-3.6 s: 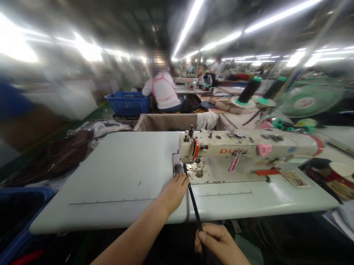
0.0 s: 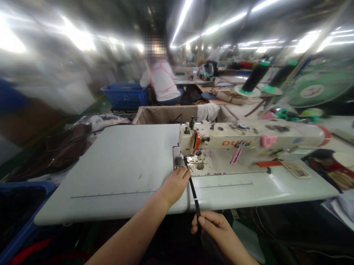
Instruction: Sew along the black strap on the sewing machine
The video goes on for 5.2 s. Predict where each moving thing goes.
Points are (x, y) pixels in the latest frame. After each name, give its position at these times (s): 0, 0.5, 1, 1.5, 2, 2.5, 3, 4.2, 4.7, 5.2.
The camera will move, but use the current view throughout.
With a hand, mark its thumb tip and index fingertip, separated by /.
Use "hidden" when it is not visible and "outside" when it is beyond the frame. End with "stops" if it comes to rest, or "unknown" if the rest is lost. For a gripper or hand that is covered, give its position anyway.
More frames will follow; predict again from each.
right hand: (197, 216)/(192, 227) (198, 218)/(195, 236) (199, 217)/(197, 237) (197, 219)/(197, 236) (194, 215)/(190, 220) (197, 215)/(193, 228) (198, 216)/(194, 227) (194, 223)/(194, 234) (196, 213)/(190, 221) (198, 215)/(192, 227)

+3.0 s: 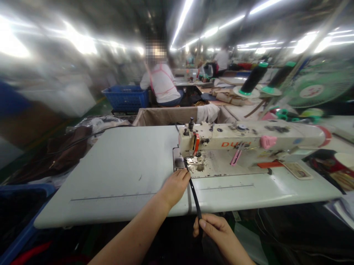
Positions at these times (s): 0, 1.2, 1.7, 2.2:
right hand: (198, 218)/(194, 230) (194, 226)/(195, 237) (196, 215)/(190, 224) (198, 217)/(193, 230)

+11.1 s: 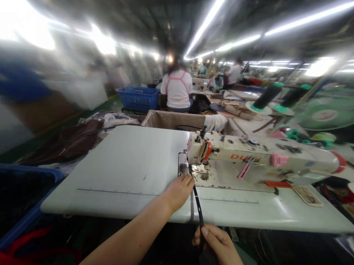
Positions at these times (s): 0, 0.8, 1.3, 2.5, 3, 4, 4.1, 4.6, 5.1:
right hand: (201, 226)/(194, 237) (200, 226)/(196, 243) (200, 228)/(196, 245) (196, 209)/(191, 218) (196, 228)/(192, 247) (199, 222)/(193, 226) (200, 220)/(194, 218) (198, 225)/(194, 233) (198, 225)/(201, 221)

